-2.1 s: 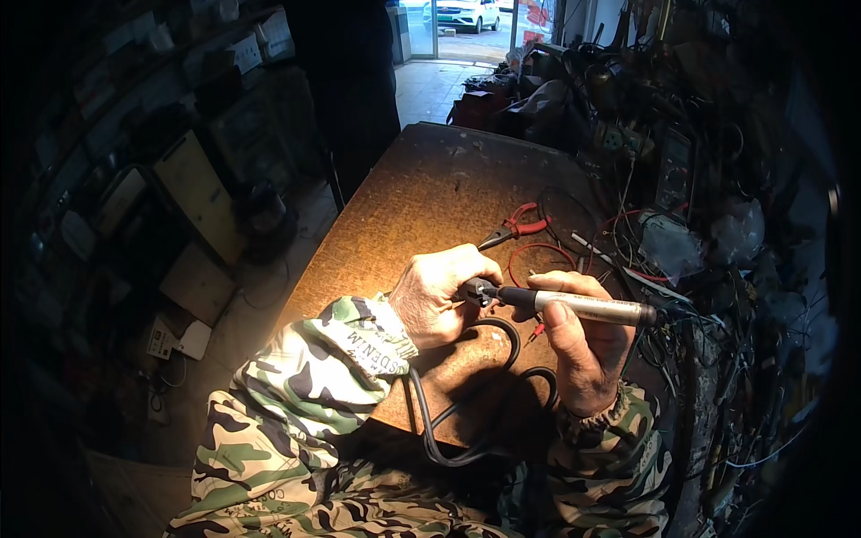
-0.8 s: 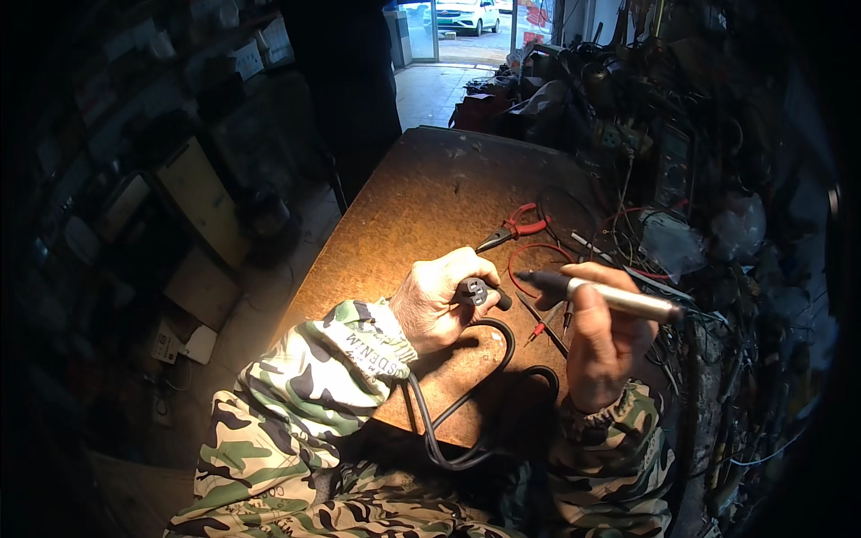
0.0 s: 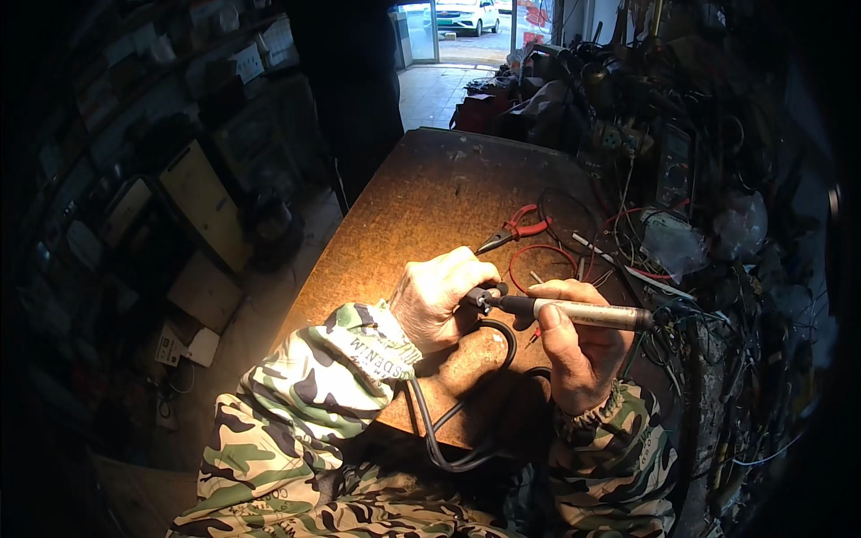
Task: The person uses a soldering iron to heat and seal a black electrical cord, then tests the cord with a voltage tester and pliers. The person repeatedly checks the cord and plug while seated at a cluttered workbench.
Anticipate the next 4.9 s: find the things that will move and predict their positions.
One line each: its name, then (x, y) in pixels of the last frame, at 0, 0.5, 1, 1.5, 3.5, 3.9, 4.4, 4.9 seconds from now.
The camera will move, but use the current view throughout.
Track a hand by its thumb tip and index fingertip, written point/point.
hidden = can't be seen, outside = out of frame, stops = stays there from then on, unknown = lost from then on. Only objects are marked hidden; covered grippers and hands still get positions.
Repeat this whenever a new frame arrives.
black power cord with plug: (465, 398) (466, 397) (466, 394) (468, 396) (489, 386) (484, 386) (482, 364) (484, 388)
silver pen-shaped soldering iron: (572, 312) (565, 324) (579, 304) (594, 294) (551, 259) (786, 241) hidden hidden
left hand: (488, 297)/(498, 276) (482, 307)/(496, 282) (488, 309)/(500, 286) (499, 304)/(502, 286) (464, 268)/(461, 243) (460, 260)/(460, 246) (437, 260)/(435, 251) (442, 258)/(438, 248)
right hand: (538, 311)/(534, 287) (523, 326)/(523, 305) (544, 308)/(539, 298) (576, 286)/(560, 281) (532, 259)/(521, 256) (782, 236)/(786, 249) (773, 249)/(778, 240) (751, 218)/(758, 210)

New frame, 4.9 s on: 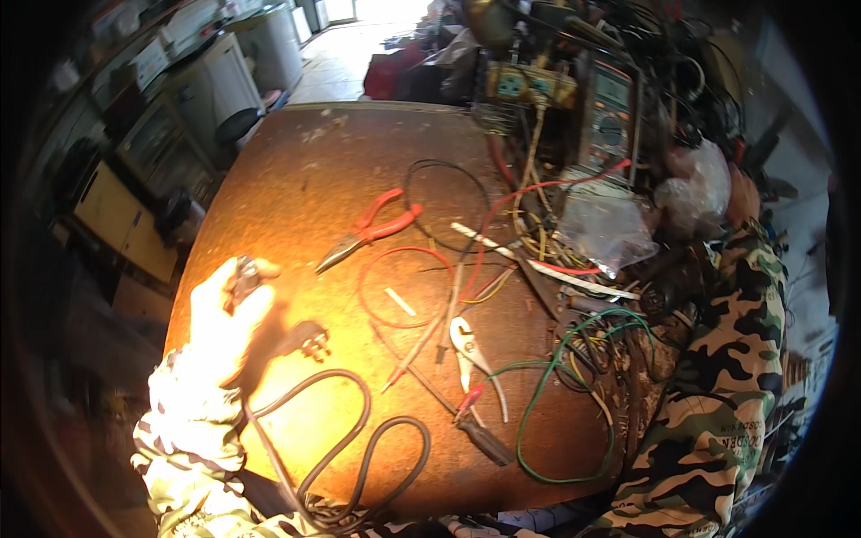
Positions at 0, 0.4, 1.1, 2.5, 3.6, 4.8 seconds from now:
black power cord with plug: (343, 437) (336, 447) (326, 453) (347, 425) (323, 455) (321, 453)
green test wire with red end: (538, 397) (538, 397) hidden (545, 342) (369, 498) (329, 489)
left hand: (268, 292)/(269, 276) (257, 267)/(258, 258) (211, 242)/(220, 237) (241, 252)/(243, 245) (268, 296)/(268, 273) (299, 339)/(287, 331)
right hand: (713, 175)/(721, 166) (698, 82)/(697, 76) (479, 403)/(503, 391) (662, 346)/(669, 336) (445, 330)/(434, 269) (315, 370)/(299, 364)

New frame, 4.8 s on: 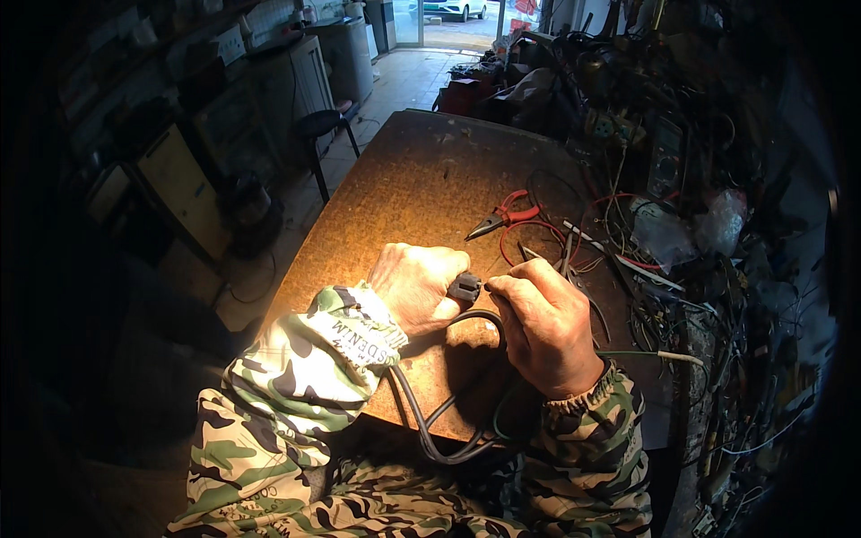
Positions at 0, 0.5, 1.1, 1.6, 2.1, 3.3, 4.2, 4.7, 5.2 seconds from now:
black power cord with plug: (457, 394) (452, 389) (439, 377) (446, 370) (469, 375) (456, 379) stops
green test wire with red end: (509, 397) (531, 278) (472, 237) (489, 211) (493, 210) (499, 211) (555, 151) (554, 159) (553, 197)
left hand: (460, 287)/(451, 279) (438, 248)/(427, 226) (362, 196)/(352, 187) (369, 211)/(360, 200) (418, 223)/(414, 210) (388, 205)/(369, 191) (337, 198)/(327, 194) (359, 208)/(345, 207) (360, 209)/(345, 207)
right hand: (503, 296)/(502, 284) (609, 221)/(594, 206) (641, 261)/(639, 250) (585, 243)/(586, 236) (568, 237)/(567, 225) (543, 184)/(542, 161) (755, 201)/(752, 196) (759, 213)/(779, 195) (767, 204)/(778, 191)

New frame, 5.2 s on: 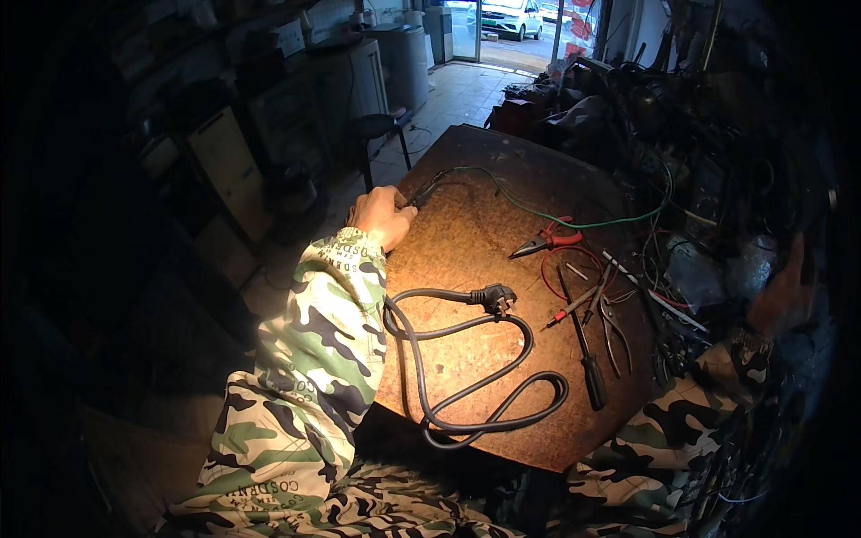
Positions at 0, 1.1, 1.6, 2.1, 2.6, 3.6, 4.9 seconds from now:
black power cord with plug: (474, 385) (470, 379) (479, 384) (479, 385) (481, 383) (510, 365) (505, 371)
green test wire with red end: (599, 223) (583, 244) (525, 224) (532, 227) (529, 228) (537, 242) (538, 240)
left hand: (413, 210)/(397, 207) (395, 194)/(383, 189) (400, 208)/(389, 201) (475, 290)/(472, 261) (473, 287)/(466, 272) (469, 256)/(469, 240) (472, 264)/(471, 248)
right hand: (795, 251)/(807, 240) (768, 201)/(758, 203) (733, 201)/(727, 209) (719, 205)/(714, 211) (698, 205)/(694, 218) (655, 179)/(659, 180) (646, 183)/(649, 181)

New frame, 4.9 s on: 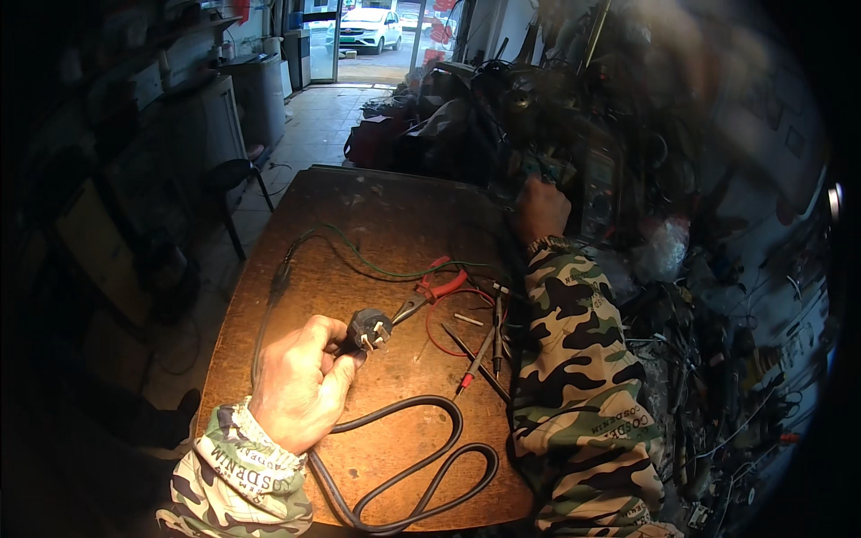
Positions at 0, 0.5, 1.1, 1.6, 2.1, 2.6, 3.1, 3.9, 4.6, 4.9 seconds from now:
black power cord with plug: (424, 461) (421, 459) (420, 461) (419, 465) (401, 445) (400, 450) (414, 442) (423, 448) (388, 426) (361, 405)
left hand: (348, 357)/(342, 339) (347, 353)/(339, 335) (350, 356)/(341, 336) (350, 360)/(344, 341) (340, 332)/(331, 311) (297, 280)/(307, 258) (249, 265)/(274, 254) (242, 276)/(268, 268) (237, 263)/(263, 252) (225, 256)/(250, 244)
right hand: (527, 191)/(529, 188) (531, 191)/(536, 193) (532, 185)/(535, 192) (530, 183)/(533, 187) (520, 173)/(531, 180) (592, 304)/(592, 301) (593, 352)/(592, 346) (523, 383)/(530, 381) (512, 385)/(518, 385) (500, 374)/(501, 374)

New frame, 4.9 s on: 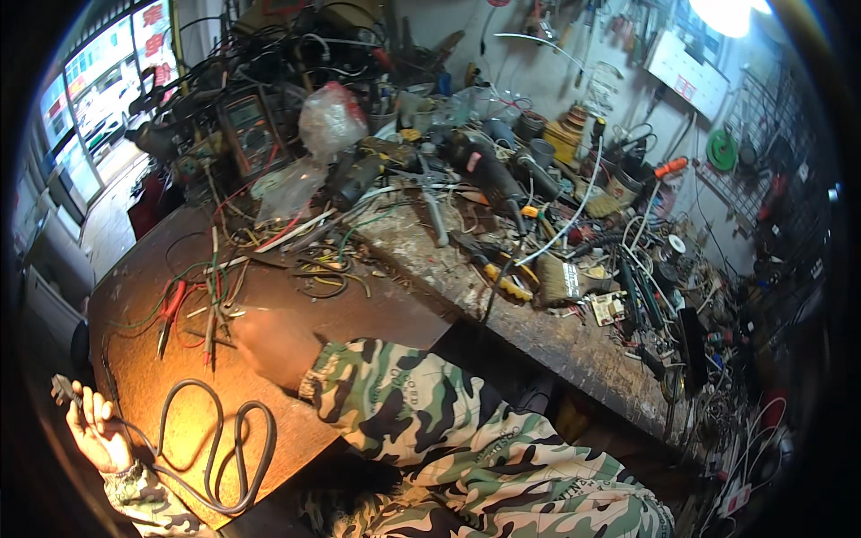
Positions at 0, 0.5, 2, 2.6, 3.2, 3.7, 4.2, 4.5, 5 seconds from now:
black power cord with plug: (218, 434) (214, 435) (224, 450) (223, 456) (218, 461) stops
black, white and yellow voltage tester pen: hidden hidden (147, 285) (145, 360) (150, 362) (153, 364) (151, 365) (151, 363) (154, 369)
left hand: (75, 401)/(76, 381) (76, 397)/(78, 380) (98, 379)/(103, 356) (105, 384)/(113, 364) (103, 378)/(117, 366) (111, 379)/(120, 367) (115, 381)/(121, 366) (109, 379)/(117, 359) (97, 383)/(105, 360)
right hand: (245, 340)/(249, 338) (277, 292)/(282, 290) (166, 271)/(167, 270) (153, 345)/(159, 344) (154, 351)/(163, 353) (156, 354)/(166, 356) (155, 357)/(164, 358) (156, 353)/(164, 354) (158, 361)/(166, 360)

